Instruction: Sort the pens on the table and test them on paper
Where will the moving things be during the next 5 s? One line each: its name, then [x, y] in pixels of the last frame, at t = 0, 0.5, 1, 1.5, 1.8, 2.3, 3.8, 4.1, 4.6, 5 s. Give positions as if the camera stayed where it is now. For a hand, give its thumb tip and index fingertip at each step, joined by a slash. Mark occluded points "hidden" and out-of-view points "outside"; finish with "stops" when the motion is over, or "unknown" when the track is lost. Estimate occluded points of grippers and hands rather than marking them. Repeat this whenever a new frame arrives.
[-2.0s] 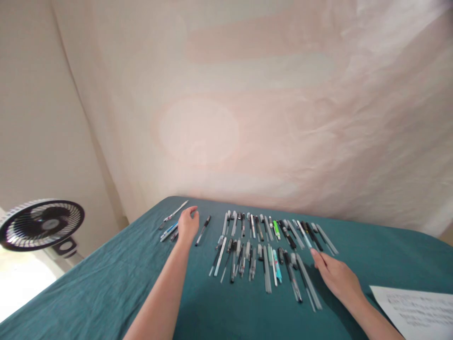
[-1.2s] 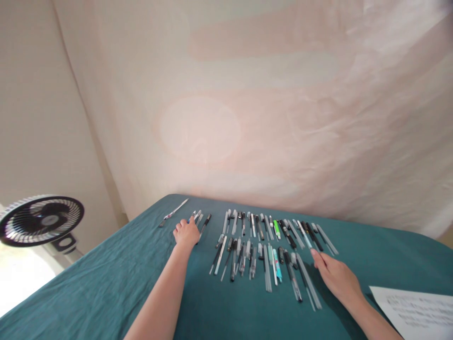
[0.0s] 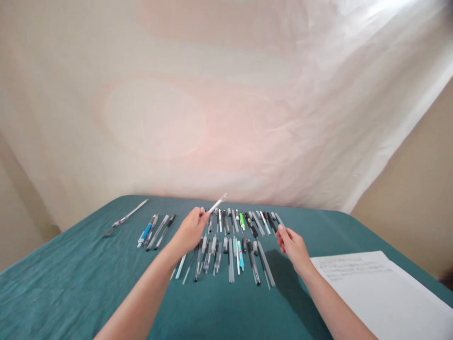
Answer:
white pen: [212, 210] [264, 253] [256, 283] [257, 289] [261, 288] [263, 287] [260, 273] stops
clear pen cap: [224, 196] [271, 238] [259, 247] [266, 239] [272, 247] [267, 247] hidden hidden hidden hidden
left hand: [207, 214]/[207, 220] [267, 255]/[269, 261] [263, 249]/[267, 259] [264, 253]/[267, 263] [265, 259]/[266, 263] [265, 262]/[266, 261] [264, 254]/[264, 261] [262, 253]/[267, 267] stops
right hand: [282, 227]/[277, 237] [273, 227]/[270, 234] [260, 241]/[265, 253] [267, 235]/[266, 243] [270, 239]/[270, 244] [268, 240]/[268, 245] [261, 242]/[264, 249] [265, 239]/[259, 243] [266, 237]/[259, 240] [263, 239]/[258, 243]

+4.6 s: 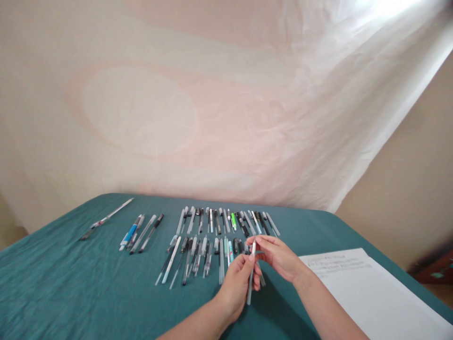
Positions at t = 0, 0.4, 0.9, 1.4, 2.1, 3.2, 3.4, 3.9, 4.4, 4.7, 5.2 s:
white pen: [251, 272] [250, 272] [250, 270] [250, 271] [250, 270] [250, 270] [251, 270] [258, 271] [251, 270] [250, 270] [271, 258]
thin pen refill: hidden hidden hidden hidden hidden hidden [255, 243] [278, 257] [267, 268] [267, 276] [267, 276]
left hand: [253, 254]/[258, 268] [252, 253]/[257, 267] [253, 253]/[256, 265] [254, 255]/[255, 264] [253, 255]/[254, 265] [253, 255]/[254, 265] [254, 257]/[255, 266] [262, 262]/[261, 272] [254, 254]/[258, 262] [251, 252]/[258, 263] [246, 252]/[258, 256]
right hand: [258, 237]/[251, 241] [255, 240]/[250, 244] [255, 239]/[250, 242] [255, 240]/[250, 243] [265, 232]/[263, 238] [261, 236]/[256, 246] [257, 239]/[255, 245] [276, 229]/[275, 235] [263, 240]/[263, 244] [255, 246]/[253, 255] [269, 237]/[269, 246]

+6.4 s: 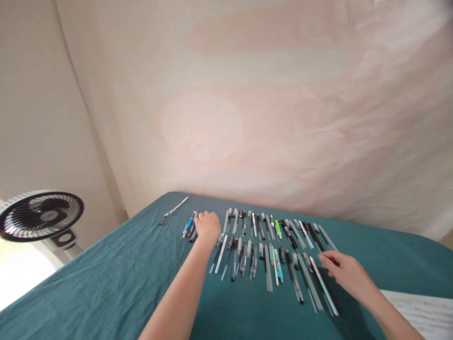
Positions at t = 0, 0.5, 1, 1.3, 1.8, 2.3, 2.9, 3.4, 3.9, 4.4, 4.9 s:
clear pen with black grip: hidden [206, 224] [255, 216] [307, 259] [309, 296] [304, 298] [311, 301] [312, 300] [313, 293] [315, 281] [314, 281]
black pen cap: hidden [210, 216] [261, 209] [317, 255] [313, 262] [311, 260] [330, 263] [326, 260] hidden hidden hidden
left hand: [218, 219]/[218, 218] [207, 221]/[208, 218] [252, 220]/[256, 219] [312, 264]/[315, 265] [314, 262]/[316, 275] [311, 262]/[313, 276] [306, 267]/[314, 274] [306, 265]/[313, 274] [309, 261]/[314, 274] [312, 266]/[315, 279] [312, 265]/[315, 279]
right hand: [321, 257]/[317, 259] [319, 258]/[316, 260] [315, 249]/[312, 256] [318, 244]/[310, 246] [307, 253]/[310, 267] [305, 254]/[308, 269] [324, 253]/[321, 252] [323, 254]/[319, 249] [307, 253]/[309, 265] [317, 247]/[309, 253] [317, 249]/[309, 250]

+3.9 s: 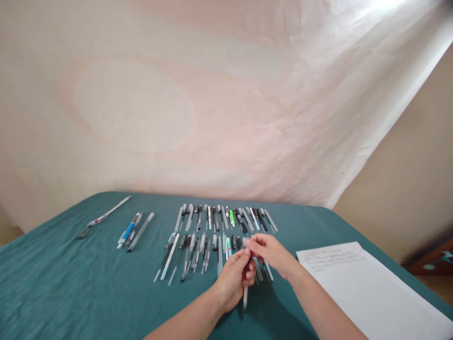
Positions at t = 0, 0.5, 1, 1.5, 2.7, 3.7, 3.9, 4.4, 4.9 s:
clear pen with black grip: [246, 279] [250, 266] [248, 266] [248, 266] [249, 267] [256, 268] [254, 270] [251, 271] [254, 256]
black ink refill: hidden hidden hidden hidden hidden [276, 230] [278, 259] [270, 261] hidden
left hand: [249, 247]/[254, 258] [251, 251]/[254, 263] [252, 251]/[254, 262] [252, 250]/[253, 262] [256, 253]/[253, 261] [262, 261]/[259, 268] [261, 260]/[258, 266] [256, 254]/[258, 262] [253, 252]/[258, 261]
right hand: [248, 241]/[250, 250] [256, 233]/[251, 240] [256, 235]/[251, 237] [256, 235]/[249, 236] [263, 247]/[269, 254] [290, 212]/[286, 214] [272, 229]/[274, 236] [268, 235]/[268, 241] [263, 231]/[258, 233]

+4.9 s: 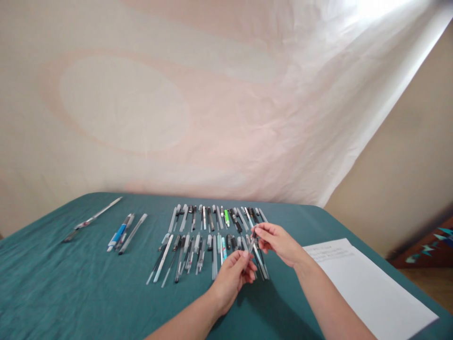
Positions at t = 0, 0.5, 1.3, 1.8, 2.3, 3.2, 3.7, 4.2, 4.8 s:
clear pen with black grip: [248, 255] [269, 256] [265, 260] stops
frosted gray pen: [125, 232] [125, 232] [125, 232] [125, 232] [119, 230] [181, 214] [247, 247] [252, 253] [252, 254]
frosted pen cap: hidden hidden hidden hidden hidden [191, 200] [255, 236] [258, 243] [259, 244]
left hand: [248, 252]/[252, 260] [252, 257]/[257, 265] [240, 245]/[248, 255] [161, 212]/[161, 211] [128, 230]/[121, 230] [187, 210]/[182, 215] [252, 241]/[249, 250] [255, 252]/[253, 263] [254, 255]/[252, 265]
right hand: [257, 230]/[253, 233] [261, 238]/[262, 240] [263, 239]/[263, 243] [264, 235]/[263, 241] [261, 236]/[259, 240] [262, 227]/[259, 232] [255, 224]/[258, 233] [261, 229]/[262, 239] [263, 230]/[266, 241]

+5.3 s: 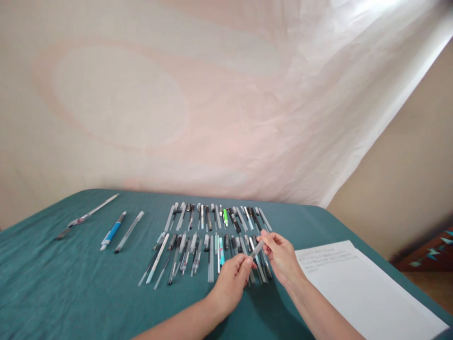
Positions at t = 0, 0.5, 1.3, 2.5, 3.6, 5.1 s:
frosted pen cap: [258, 248] [259, 244] [259, 244] [258, 247] [279, 224] hidden
right hand: [263, 233]/[265, 244] [266, 231]/[257, 235] [263, 235]/[259, 235] [259, 238]/[261, 243] [286, 218]/[281, 215] [263, 237]/[259, 240]

